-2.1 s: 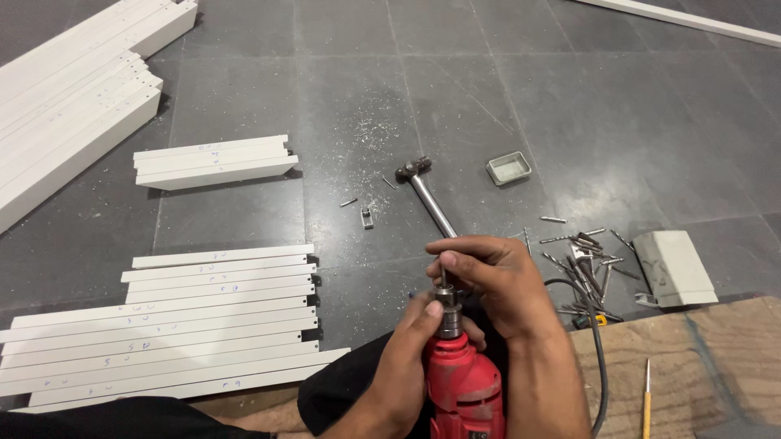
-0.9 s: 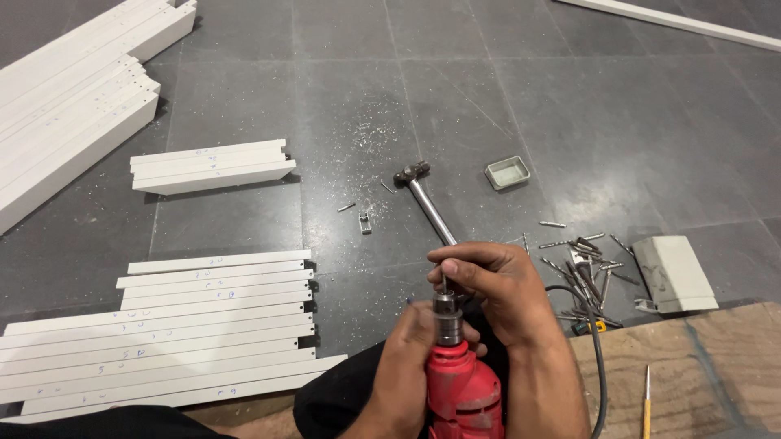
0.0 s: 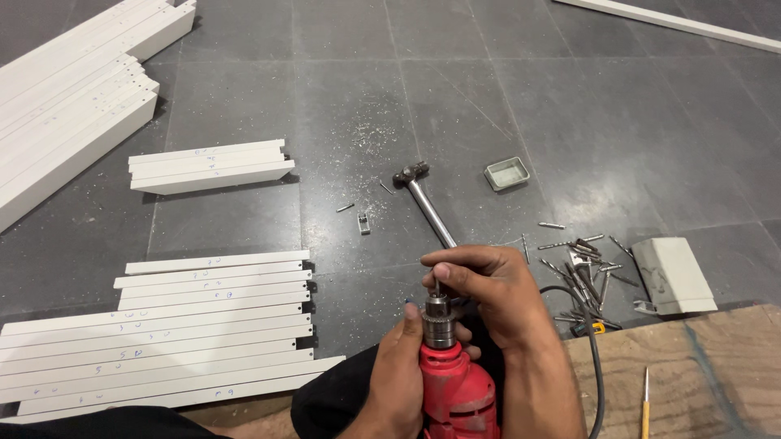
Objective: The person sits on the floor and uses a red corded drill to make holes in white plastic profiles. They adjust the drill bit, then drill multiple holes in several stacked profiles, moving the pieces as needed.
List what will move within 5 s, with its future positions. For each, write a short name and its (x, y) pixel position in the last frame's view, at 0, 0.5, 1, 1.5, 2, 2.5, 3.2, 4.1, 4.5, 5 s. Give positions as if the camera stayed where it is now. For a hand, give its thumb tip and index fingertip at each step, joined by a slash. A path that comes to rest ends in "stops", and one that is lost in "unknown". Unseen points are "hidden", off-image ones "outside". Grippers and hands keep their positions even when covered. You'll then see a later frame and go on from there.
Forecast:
red corded drill: (458, 394) (456, 391) (454, 392) (454, 388) (453, 391) (427, 392) (237, 341) (251, 339) (252, 339) (256, 346)
small metal drill bit: (437, 285) (434, 282) (432, 284) (431, 280) (433, 276) (382, 266) (154, 242) (173, 255) (313, 131) (313, 131)
left hand: (404, 306)/(452, 317) (413, 306)/(444, 314) (401, 305)/(452, 318) (415, 308)/(444, 313) (413, 306)/(453, 311) (419, 306)/(411, 323) (190, 253)/(196, 276) (208, 266)/(214, 273) (208, 263)/(212, 276) (224, 263)/(227, 277)
right hand: (441, 270)/(432, 257) (438, 270)/(430, 258) (433, 269)/(425, 258) (436, 268)/(427, 256) (441, 249)/(432, 233) (482, 415)/(479, 376) (296, 383)/(275, 313) (309, 355)/(298, 321) (313, 358)/(287, 306) (312, 361)/(288, 315)

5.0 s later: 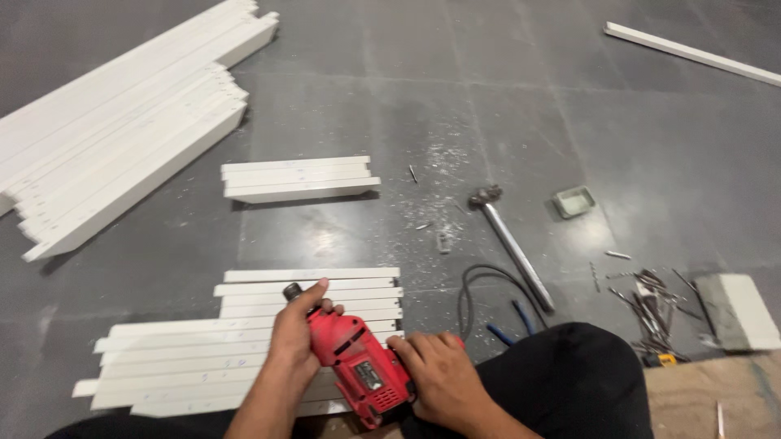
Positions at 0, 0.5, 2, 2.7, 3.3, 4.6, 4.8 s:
red corded drill: (358, 366) (352, 344) (365, 366) (351, 357) (350, 353) (340, 364) (339, 362)
small metal drill bit: (412, 174) (412, 174) (333, 264) (278, 259) (286, 252) (271, 265) (269, 263)
left hand: (323, 282)/(323, 295) (342, 287)/(338, 302) (371, 282)/(363, 267) (262, 257)/(281, 259) (276, 253)/(290, 251) (251, 244)/(272, 248) (248, 245)/(272, 243)
right hand: (410, 383)/(392, 337) (404, 383)/(395, 325) (341, 260)/(336, 226) (392, 403)/(386, 337) (388, 402)/(385, 330) (387, 410)/(377, 341) (384, 413)/(378, 342)

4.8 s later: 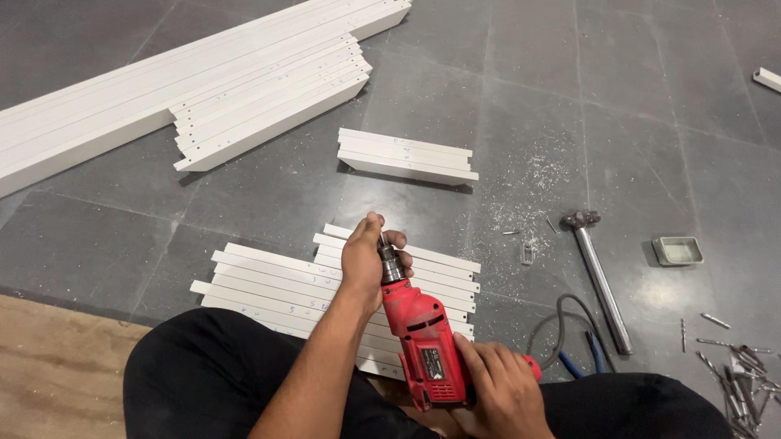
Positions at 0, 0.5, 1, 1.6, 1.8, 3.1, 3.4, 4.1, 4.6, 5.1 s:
left hand: (368, 214)/(386, 218) (369, 212)/(386, 224) (368, 212)/(386, 222) (373, 215)/(394, 237) (374, 217)/(395, 237) (369, 210)/(389, 233) (369, 211)/(389, 235) (422, 250)/(422, 269) (414, 259)/(413, 265) (420, 254)/(415, 264)
right hand: (450, 400)/(463, 333) (443, 397)/(459, 334) (448, 392)/(459, 330) (451, 386)/(462, 333) (452, 386)/(463, 332) (447, 387)/(460, 336) (450, 382)/(460, 334) (449, 383)/(459, 334) (452, 386)/(454, 332) (457, 391)/(459, 328)

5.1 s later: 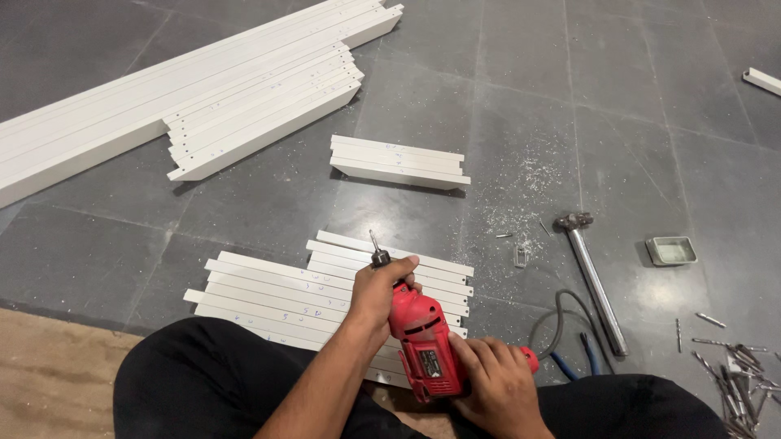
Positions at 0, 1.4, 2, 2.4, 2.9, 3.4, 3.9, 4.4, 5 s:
red corded drill: (423, 340) (425, 340) (431, 340) (498, 318) (584, 276) (576, 272) (554, 273) (551, 268) (513, 250)
small metal drill bit: (373, 239) (378, 238) (384, 236) (427, 214) (479, 235) (476, 242) (461, 263) (459, 267) (461, 270)
left hand: (415, 259)/(410, 269) (412, 251)/(412, 258) (415, 249)/(415, 257) (451, 238)/(467, 248) (429, 265)/(425, 254) (425, 267)/(408, 264) stops
right hand: (454, 397)/(455, 333) (452, 401)/(453, 336) (461, 398)/(462, 336) (514, 371)/(526, 308) (601, 290)/(591, 269) (593, 282)/(580, 261) (552, 283)/(543, 254) (544, 276)/(542, 252) (493, 257)/(502, 242)

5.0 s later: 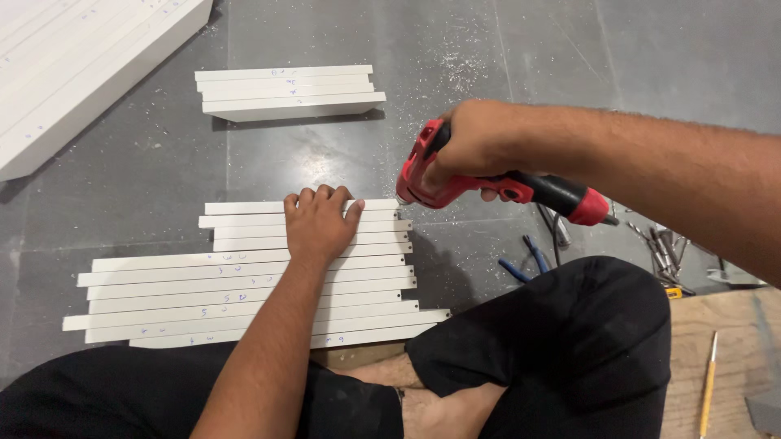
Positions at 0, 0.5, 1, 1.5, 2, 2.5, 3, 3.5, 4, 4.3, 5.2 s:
red corded drill: (454, 171) (451, 179) (430, 178) (430, 179) (429, 179) (422, 175) (423, 170) (434, 169) (421, 163) stops
left hand: (359, 202)/(345, 201) (359, 203)/(345, 200) (359, 203)/(345, 201) (361, 203)/(346, 200) (364, 204)/(347, 200) (363, 203)/(346, 199) (363, 201)/(347, 198) (345, 208)/(331, 203) (322, 215)/(306, 207) (326, 211)/(313, 202) (332, 203)/(323, 193)
right hand: (433, 186)/(440, 161) (436, 194)/(444, 170) (431, 193)/(439, 177) (440, 196)/(446, 184) (453, 190)/(456, 192) (430, 188)/(438, 180) (431, 183)/(442, 172) (445, 179)/(445, 175) (428, 173)/(419, 178) (428, 174)/(422, 180) (429, 164)/(415, 175)

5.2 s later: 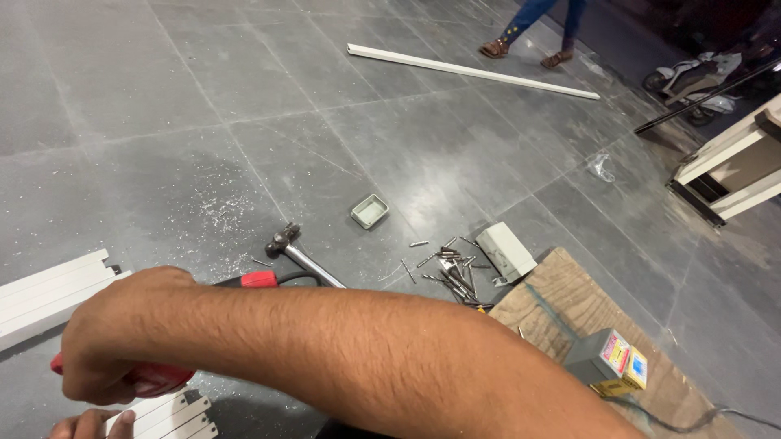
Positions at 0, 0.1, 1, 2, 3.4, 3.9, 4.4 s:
red corded drill: (149, 376) (145, 380) (160, 385) (121, 432) (134, 428) (151, 404) (180, 378)
left hand: (129, 410)/(113, 405) (129, 409)/(111, 406) (142, 423)/(124, 421) (134, 426)/(110, 426) (136, 426)/(112, 427) stops
right hand: (143, 381)/(144, 389) (142, 384)/(141, 390) (158, 404)/(154, 387) (136, 425)/(133, 419) (154, 423)/(138, 410) (171, 407)/(155, 393) (195, 391)/(191, 382)

